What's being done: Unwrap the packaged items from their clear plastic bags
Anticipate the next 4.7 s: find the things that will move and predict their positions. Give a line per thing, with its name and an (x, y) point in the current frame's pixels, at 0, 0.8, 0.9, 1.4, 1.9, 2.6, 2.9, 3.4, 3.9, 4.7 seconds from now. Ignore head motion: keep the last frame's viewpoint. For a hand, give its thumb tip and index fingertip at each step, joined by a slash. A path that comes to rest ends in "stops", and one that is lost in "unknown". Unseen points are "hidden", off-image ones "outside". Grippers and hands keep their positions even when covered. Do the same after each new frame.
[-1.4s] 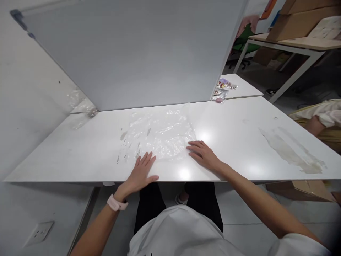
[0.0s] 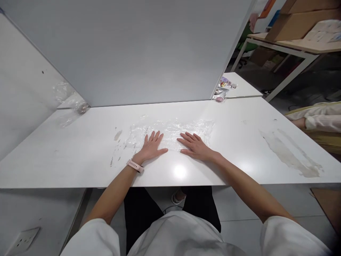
clear plastic bag: (172, 134) (168, 131) (168, 131) (169, 131) (169, 132) (172, 130) (174, 132) (175, 133) (174, 140) (167, 144)
left hand: (169, 149)/(164, 134) (162, 141)/(160, 131) (162, 141)/(159, 131) (155, 137)/(144, 128) (155, 137)/(145, 129) (165, 138)/(162, 129) (174, 144)/(176, 134) (169, 145)/(176, 137) (164, 143)/(171, 140) (161, 140)/(163, 144)

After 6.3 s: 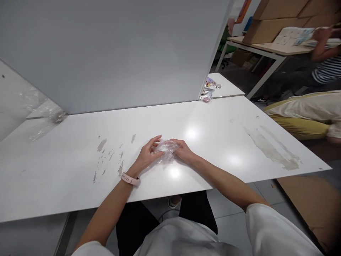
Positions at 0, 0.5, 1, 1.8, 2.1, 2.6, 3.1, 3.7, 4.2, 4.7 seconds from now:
clear plastic bag: (167, 151) (149, 144) (110, 139) (92, 149) (48, 146) outside stops
large clear plastic bag: (51, 122) (51, 122) (51, 122) (51, 122) (51, 122) (54, 121) (66, 134) (101, 158) (101, 158) (105, 155)
small wrapped brown snacks: (60, 117) (60, 117) (60, 117) (60, 117) (60, 117) (61, 119) (74, 134) (109, 150) stops
green and silver foil packet: hidden hidden hidden hidden hidden (43, 115) (43, 115) (43, 115) (52, 117) (70, 154)
clear plastic wrapping bag: hidden hidden hidden hidden hidden (43, 115) (43, 115) (43, 115) (52, 117) (72, 153)
left hand: (164, 152)/(162, 137) (141, 146)/(143, 139) (109, 144)/(107, 139) (91, 151)/(93, 148) (42, 147)/(44, 143) (63, 124)/(58, 128) (74, 149)/(77, 149) (63, 133)/(65, 126) (69, 127)/(69, 120) (84, 175)/(96, 161)
right hand: (166, 150)/(163, 146) (156, 149)/(155, 138) (107, 143)/(106, 147) (90, 145)/(86, 144) (90, 144)/(86, 141) (89, 144)/(85, 142) (97, 134)/(97, 132) (110, 121)/(111, 119) (110, 121)/(110, 120) (104, 129)/(104, 130)

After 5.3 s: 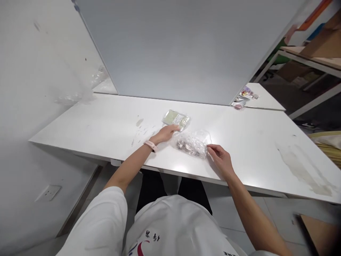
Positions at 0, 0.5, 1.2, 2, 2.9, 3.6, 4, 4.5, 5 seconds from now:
large clear plastic bag: (193, 144) (193, 143) (215, 164) (185, 154) (194, 154) (196, 150) (198, 147) (199, 147) (200, 150)
small wrapped brown snacks: (189, 147) (191, 144) (196, 150) (177, 145) (180, 144) (190, 151) (185, 144) (179, 146) (179, 146)
left hand: (173, 132)/(180, 131) (181, 146)/(184, 139) (197, 157)/(198, 148) (168, 138)/(161, 130) (191, 152)/(190, 149) (182, 157)/(185, 143) (173, 144)/(177, 134) (164, 160)/(165, 163) (171, 149)/(171, 144)
right hand: (209, 147)/(206, 145) (202, 146)/(203, 139) (234, 160)/(228, 155) (172, 171)/(166, 159) (202, 139)/(200, 141) (197, 153)/(196, 142) (196, 152)/(193, 145) (199, 165)/(199, 167) (189, 160)/(186, 155)

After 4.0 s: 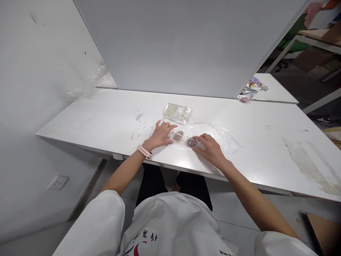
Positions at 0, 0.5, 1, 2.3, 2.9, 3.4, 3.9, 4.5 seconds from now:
large clear plastic bag: (197, 142) (197, 142) (198, 145) (198, 145) (198, 145) (197, 149) (179, 149) (155, 133)
small wrapped brown snacks: (184, 139) (178, 141) (178, 141) (166, 135) (172, 135) (170, 136) (207, 124) (223, 132)
left hand: (172, 139)/(176, 129) (162, 154)/(164, 157) (169, 143)/(170, 139) (168, 147)/(162, 125) (165, 146)/(166, 137) (160, 144)/(166, 140) (142, 131)/(146, 130) (179, 149)/(181, 137)
right hand: (195, 147)/(193, 140) (197, 160)/(197, 162) (188, 155)/(184, 150) (166, 143)/(163, 132) (170, 137)/(167, 133) (172, 137)/(167, 132) (205, 119)/(204, 114) (220, 134)/(218, 127)

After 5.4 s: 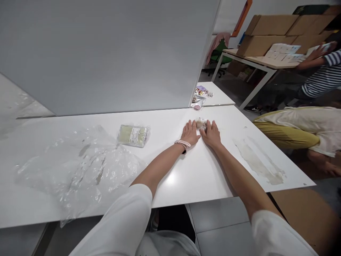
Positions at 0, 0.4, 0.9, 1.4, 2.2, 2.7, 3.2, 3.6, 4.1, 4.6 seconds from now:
large clear plastic bag: (85, 171) (85, 171) outside outside stops
small wrapped brown snacks: (201, 124) (203, 117) stops
green and silver foil packet: (133, 135) (133, 135) (135, 138) (138, 149) (139, 148) (145, 158) (142, 155) (144, 154) (146, 155) (142, 152)
clear plastic wrapping bag: (135, 135) (135, 135) (137, 139) (140, 148) (152, 165) (156, 179) (153, 176) (156, 172) (158, 168) (156, 164)
left hand: (201, 137)/(196, 122) (150, 185)/(153, 167) (82, 159)/(86, 150) (141, 146)/(143, 143) (133, 145)/(130, 145) (139, 153)/(135, 138) (137, 149)/(134, 136) (135, 150)/(133, 136) (141, 151)/(143, 145) (160, 160)/(151, 145)
right hand: (202, 129)/(210, 120) (162, 137)/(160, 127) (142, 143)/(143, 133) (137, 178)/(127, 172) (171, 181)/(174, 182) (149, 152)/(146, 148) (138, 163)/(144, 153) (166, 156)/(171, 160) (166, 170)/(163, 170) (163, 178)/(151, 174)

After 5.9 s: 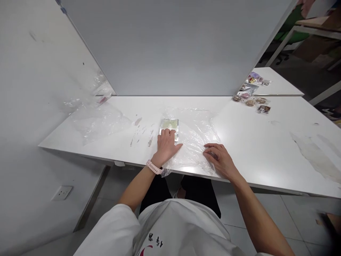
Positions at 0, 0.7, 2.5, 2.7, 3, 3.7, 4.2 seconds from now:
small wrapped brown snacks: (258, 105) (258, 105) (258, 105) (258, 105) (258, 105) (248, 91) (256, 98)
green and silver foil packet: (169, 129) (168, 131) (270, 110) (292, 115) (277, 106) (262, 85) (270, 92)
clear plastic wrapping bag: (192, 140) (179, 137) (179, 134) (173, 134) (166, 130) stops
left hand: (178, 143)/(175, 134) (138, 140)/(140, 131) (156, 134)/(158, 128) (160, 124)/(161, 117) (238, 126)/(228, 110) (253, 100)/(252, 93) (253, 128)/(248, 116)
right hand: (206, 154)/(204, 156) (195, 150)/(190, 147) (253, 117)/(255, 116) (281, 122)/(285, 119) (266, 117)/(274, 108) (254, 93)/(259, 88) (286, 90)/(290, 88)

